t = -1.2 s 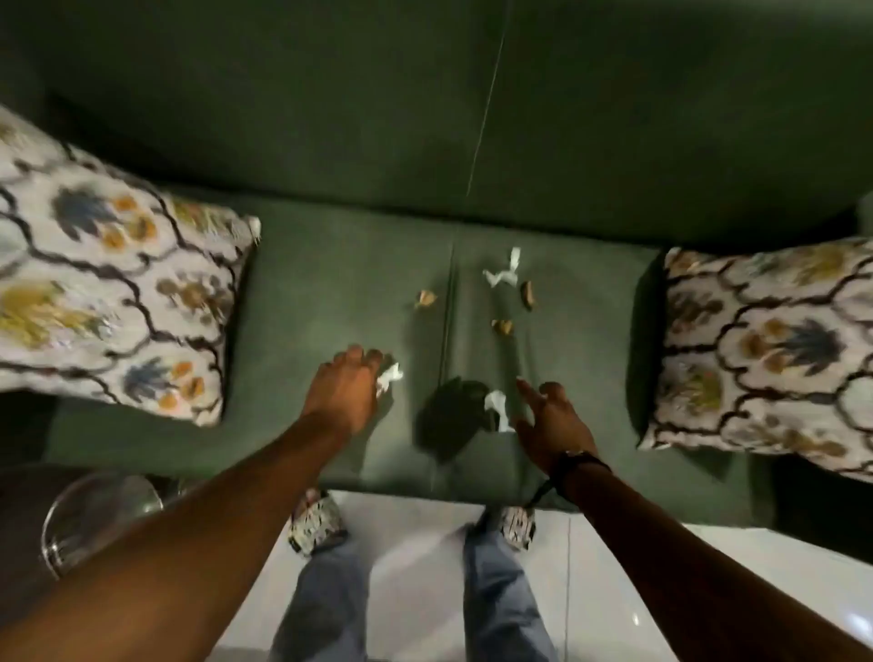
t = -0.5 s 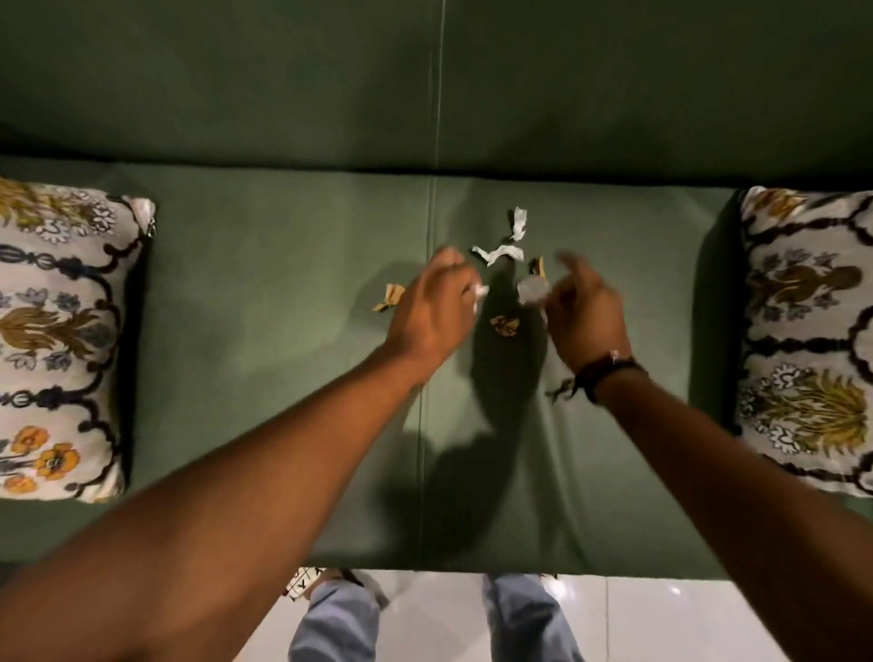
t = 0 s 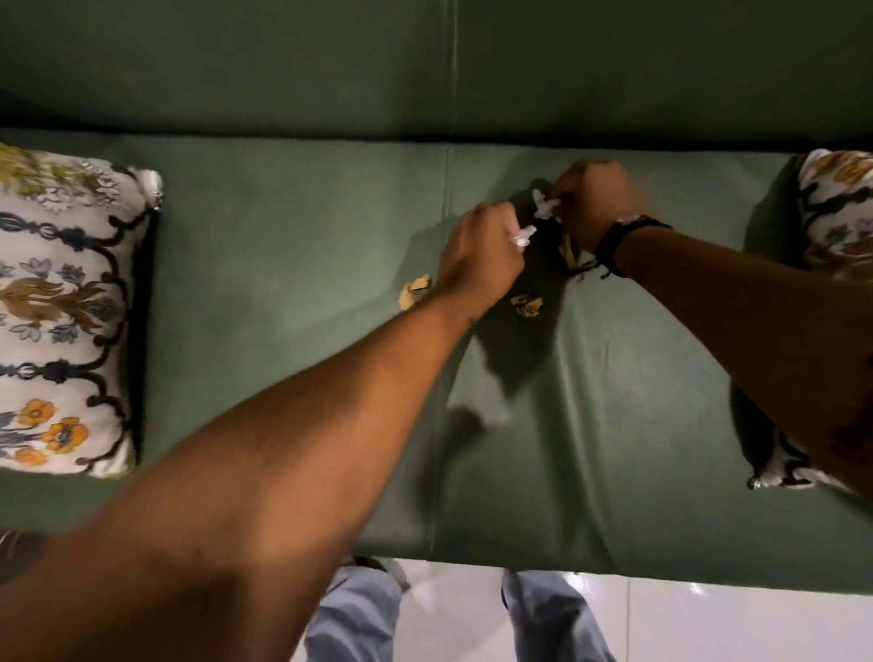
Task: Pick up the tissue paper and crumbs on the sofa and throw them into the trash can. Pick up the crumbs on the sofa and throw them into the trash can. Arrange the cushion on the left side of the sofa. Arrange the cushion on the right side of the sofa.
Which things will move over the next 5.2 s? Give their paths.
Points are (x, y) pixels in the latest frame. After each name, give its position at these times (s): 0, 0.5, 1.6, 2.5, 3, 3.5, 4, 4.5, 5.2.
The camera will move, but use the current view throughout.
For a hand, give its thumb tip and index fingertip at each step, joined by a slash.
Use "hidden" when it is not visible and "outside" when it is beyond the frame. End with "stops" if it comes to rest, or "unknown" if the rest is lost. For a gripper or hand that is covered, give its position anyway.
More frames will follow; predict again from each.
crumpled white tissue: (522, 239) (57, 547) hidden hidden hidden hidden hidden hidden hidden
crumpled white tissue: (544, 206) (116, 568) hidden hidden hidden hidden hidden hidden hidden
twisted white tissue strip: (527, 233) (4, 560) hidden hidden hidden hidden hidden hidden hidden
small white tissue scrap: (542, 199) (43, 588) hidden hidden hidden hidden hidden hidden hidden
tan crumb: (415, 289) (415, 289) (416, 286) (272, 409) hidden hidden hidden hidden hidden
long brown crumb: (567, 251) (567, 251) (567, 251) (417, 313) hidden hidden hidden hidden hidden
floral patterned cushion: (65, 307) (65, 307) (65, 307) (65, 307) (65, 307) (20, 274) outside outside hidden
floral patterned cushion: (835, 232) (835, 232) (835, 232) (835, 232) (835, 232) (835, 232) (835, 232) (835, 232) outside
left hand: (508, 246)/(513, 249) (73, 552)/(53, 566) (421, 294)/(396, 262) (255, 421)/(253, 417) (3, 609)/(12, 605) outside outside outside outside
right hand: (570, 196)/(560, 195) (131, 564)/(111, 573) (520, 305)/(522, 267) (416, 318)/(419, 333) outside/(7, 577) outside outside (91, 49)/(274, 38) outside

